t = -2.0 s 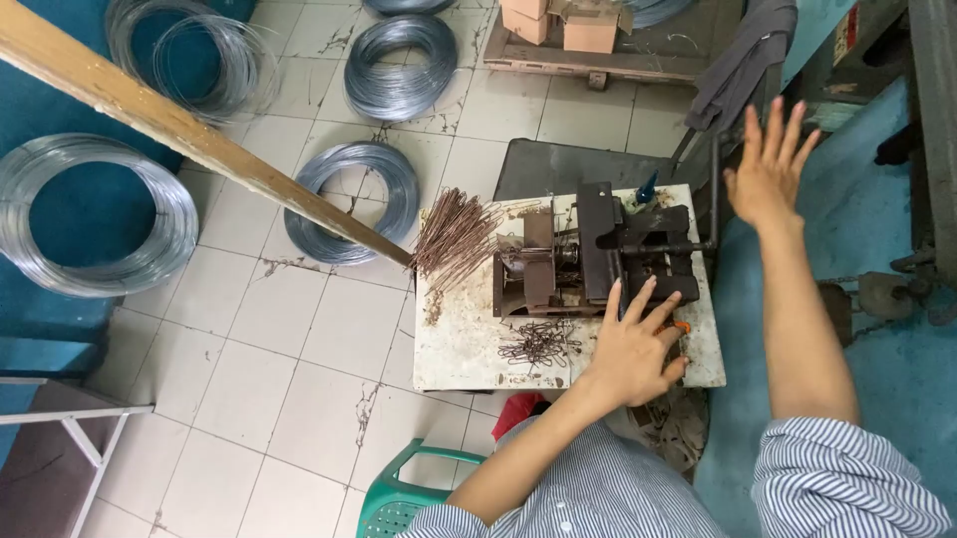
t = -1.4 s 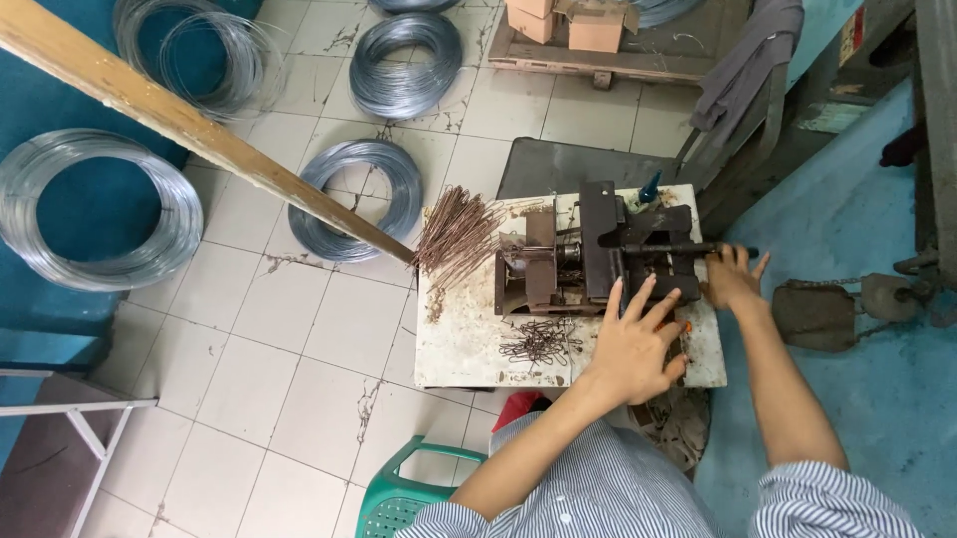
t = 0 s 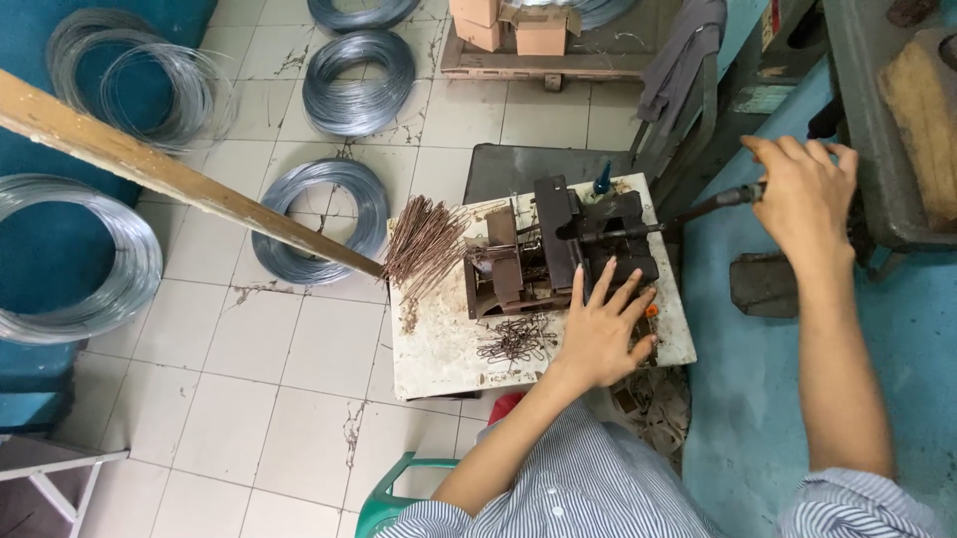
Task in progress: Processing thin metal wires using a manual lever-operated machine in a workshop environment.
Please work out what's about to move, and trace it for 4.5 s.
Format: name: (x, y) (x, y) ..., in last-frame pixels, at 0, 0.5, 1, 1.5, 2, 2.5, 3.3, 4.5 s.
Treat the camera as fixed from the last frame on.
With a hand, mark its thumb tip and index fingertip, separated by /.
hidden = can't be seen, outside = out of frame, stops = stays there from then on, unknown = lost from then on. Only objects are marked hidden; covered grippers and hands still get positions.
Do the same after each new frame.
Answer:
black metal crank handle: (700, 209) (685, 172) (655, 178) (651, 199) (655, 227) (663, 233) (665, 243) (673, 189)
left hand: (659, 336)/(654, 287) (649, 348)/(651, 304) (644, 344)/(645, 302) (643, 336)/(642, 303) (637, 332)/(635, 305) (640, 332)/(633, 300) (633, 337)/(634, 304) (645, 334)/(636, 308)
right hand: (769, 181)/(745, 139) (753, 116)/(747, 92) (699, 164)/(685, 100) (692, 195)/(670, 143) (671, 231)/(660, 217) (675, 261)/(662, 251) (673, 281)/(668, 276) (728, 151)/(724, 141)

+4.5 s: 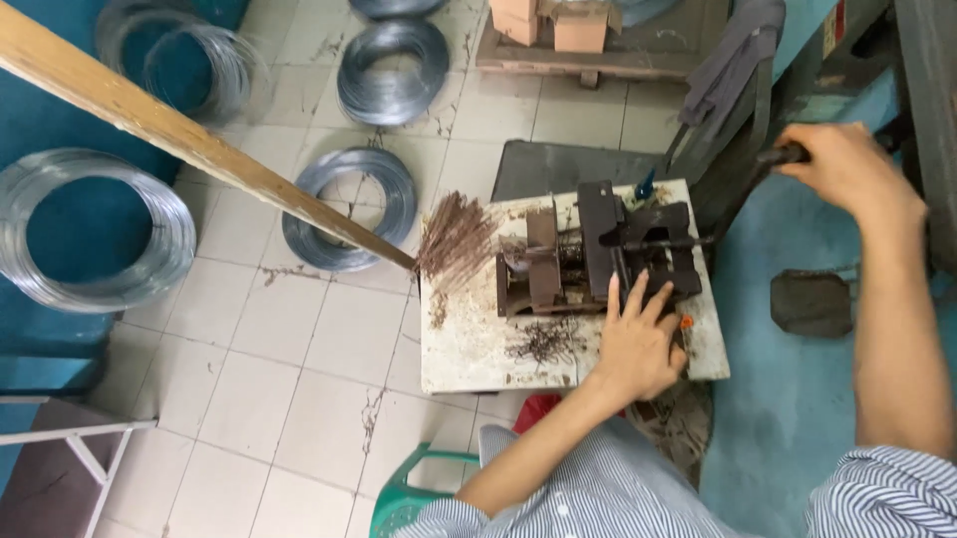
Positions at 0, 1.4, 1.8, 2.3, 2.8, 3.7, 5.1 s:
black metal crank handle: (733, 206) (709, 254) (709, 254) (709, 254) (714, 255) (718, 256) (729, 246)
black hinged clamp lever: (615, 254) (622, 275) (621, 272) (607, 125) (579, 89) stops
left hand: (686, 350)/(676, 322) (592, 277)/(585, 233) (576, 264)/(563, 226) (577, 262)/(559, 226) (577, 262)/(561, 226) (557, 245)/(557, 211) (568, 240)/(574, 222)
right hand: (785, 167)/(782, 157) (642, 324)/(636, 312) (614, 334)/(619, 312) (598, 109)/(610, 103) (568, 38)/(578, 41) (703, 222)/(694, 245) (737, 222)/(743, 225)

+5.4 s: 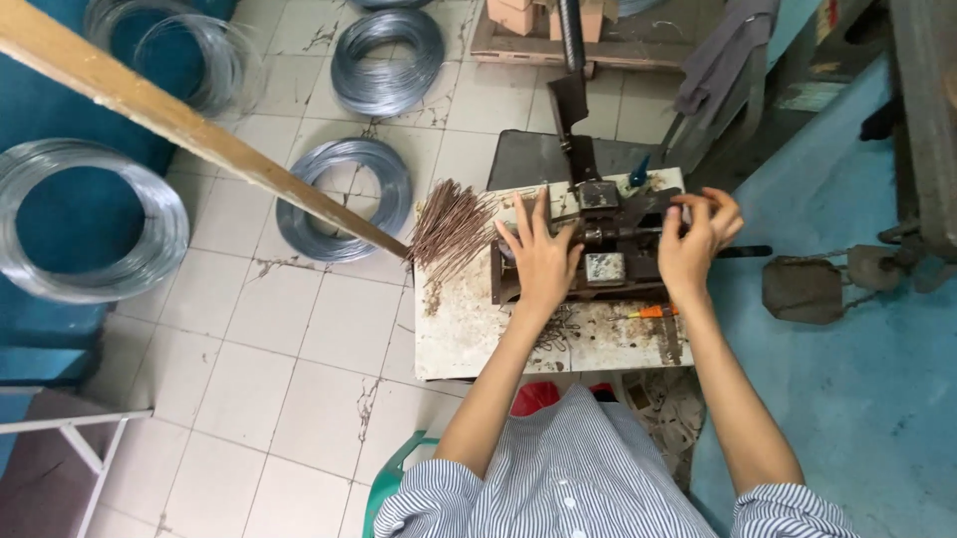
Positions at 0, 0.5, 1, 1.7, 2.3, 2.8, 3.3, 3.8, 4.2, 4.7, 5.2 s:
thin copper-colored wire piece: hidden hidden hidden hidden hidden hidden (454, 272) (460, 272) (505, 240) (559, 237) (566, 237)
left hand: (580, 245)/(573, 228) (577, 245)/(573, 233) (565, 237)/(561, 235) (478, 264)/(462, 248) (451, 294)/(445, 278) (453, 288)/(453, 286) (442, 285)/(450, 285) (445, 283)/(453, 277) (497, 244)/(503, 237) (530, 240)/(531, 230) (534, 252)/(534, 239)
right hand: (671, 213)/(676, 208) (592, 244)/(596, 229) (589, 247)/(594, 230) (522, 254)/(520, 232) (486, 290)/(481, 278) (488, 294)/(483, 291) (482, 293)/(476, 292) (474, 284)/(466, 276) (512, 225)/(512, 227) (596, 242)/(596, 238) (600, 240)/(603, 232)

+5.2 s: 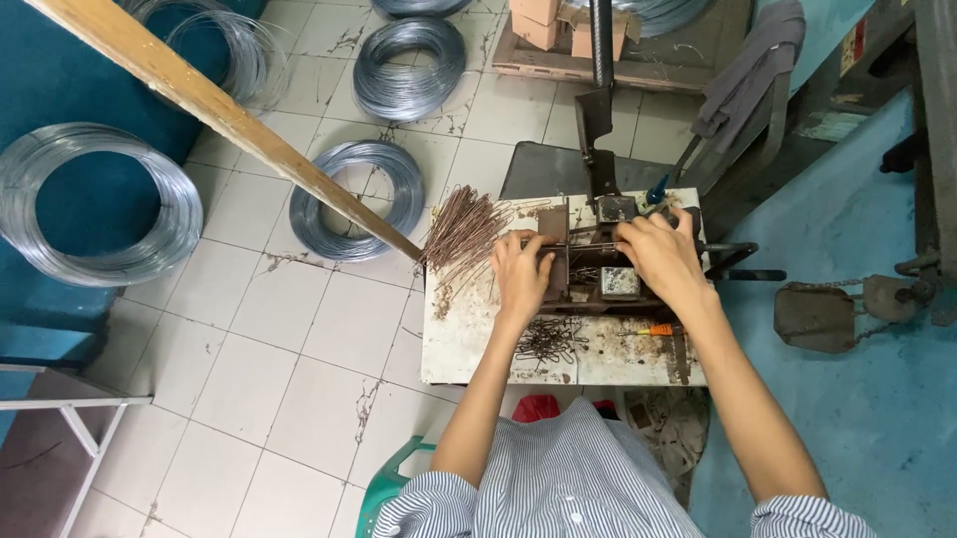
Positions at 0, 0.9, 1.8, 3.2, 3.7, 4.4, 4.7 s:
left hand: (550, 258)/(551, 245) (554, 254)/(552, 250) (555, 251)/(555, 250) (579, 274)/(574, 245) (576, 282)/(575, 250) (573, 281)/(577, 251) (575, 280)/(572, 235)
right hand: (617, 249)/(620, 242) (597, 257)/(604, 243) (607, 271)/(607, 264) (558, 328)/(566, 304) (597, 302)/(594, 300) (730, 243)/(757, 245) (731, 245)/(737, 246)

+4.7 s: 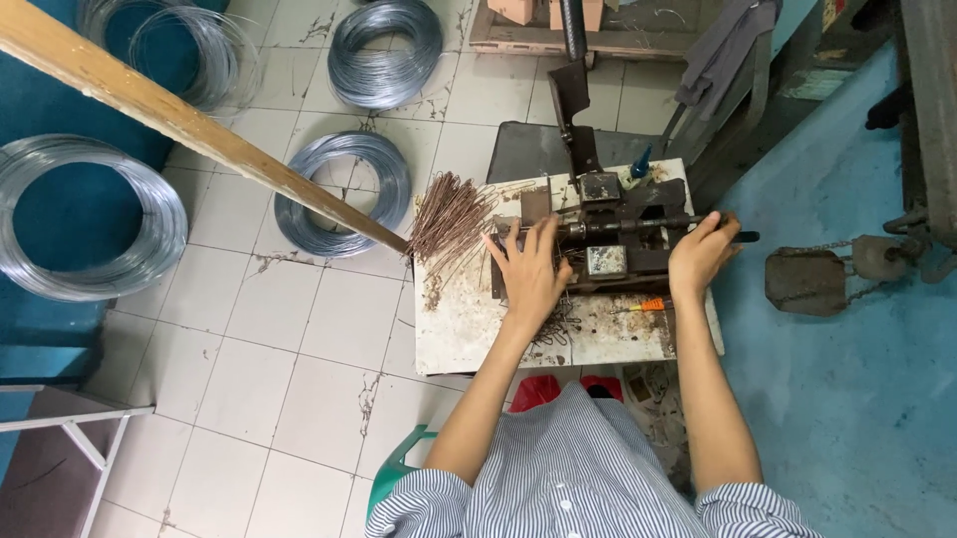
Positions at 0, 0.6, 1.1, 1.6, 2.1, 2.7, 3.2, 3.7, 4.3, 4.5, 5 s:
black metal crank handle: (706, 224) (701, 228) (701, 228) (704, 229) (702, 227) (702, 228) (707, 227) (701, 241) (732, 245) (740, 218) (704, 169)
black hinged clamp lever: (576, 64) (576, 64) (572, 71) (598, 74) (614, 238) (615, 248) (609, 250) stops
left hand: (562, 262)/(555, 217) (560, 261)/(546, 219) (574, 78)/(542, 46) (633, 37)/(627, 41) (685, 339)/(663, 335) (680, 366)/(651, 356) (674, 358)/(650, 352) (683, 359)/(653, 353) (684, 355)/(648, 352) (684, 354)/(648, 354) (680, 352)/(642, 358)
right hand: (718, 215)/(724, 215) (717, 211)/(702, 227) (715, 212)/(697, 236) (720, 217)/(699, 240) (715, 213)/(701, 219) (715, 218)/(700, 224) (703, 228)/(703, 214) (690, 283)/(699, 278) (773, 299)/(789, 268) (792, 244)/(810, 231) (718, 131)/(727, 94)

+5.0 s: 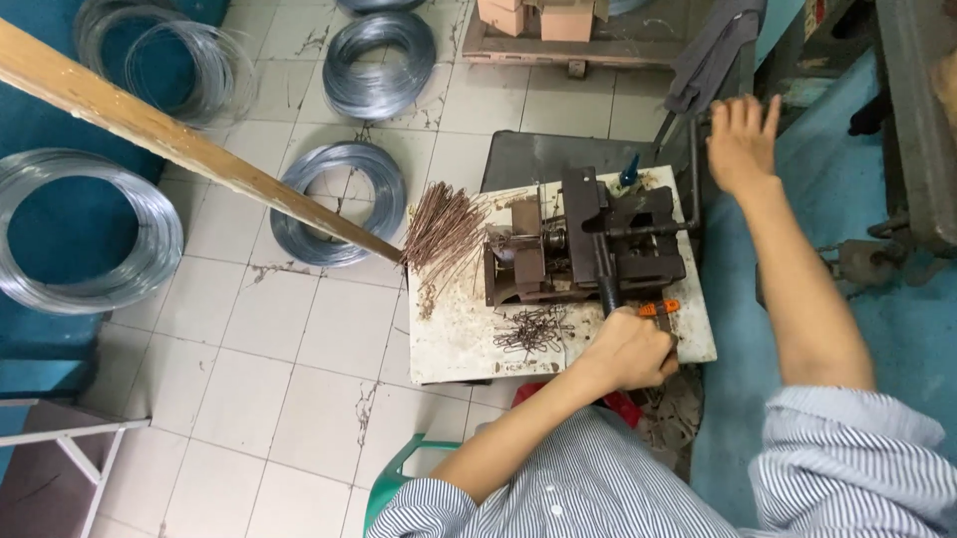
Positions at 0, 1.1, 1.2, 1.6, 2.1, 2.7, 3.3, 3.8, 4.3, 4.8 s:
black metal crank handle: (695, 176) (714, 268) (720, 262) (731, 215) (703, 168) (696, 238) (714, 265) (729, 197) (713, 172) (698, 225)
left hand: (675, 359)/(637, 365) (680, 349)/(651, 355) (681, 352)/(649, 362) (685, 354)/(648, 364) (677, 349)/(669, 338) (662, 340)/(663, 302) (667, 342)/(666, 300) (670, 342)/(669, 303) (663, 336)/(669, 297) (662, 332)/(667, 306)
right hand: (708, 139)/(716, 103) (745, 341)/(740, 310) (764, 330)/(760, 302) (789, 228)/(793, 219) (713, 137)/(718, 83) (685, 280)/(690, 269) (772, 330)/(748, 297) (787, 189)/(786, 122) (763, 113)/(765, 77) (696, 249)/(684, 217)

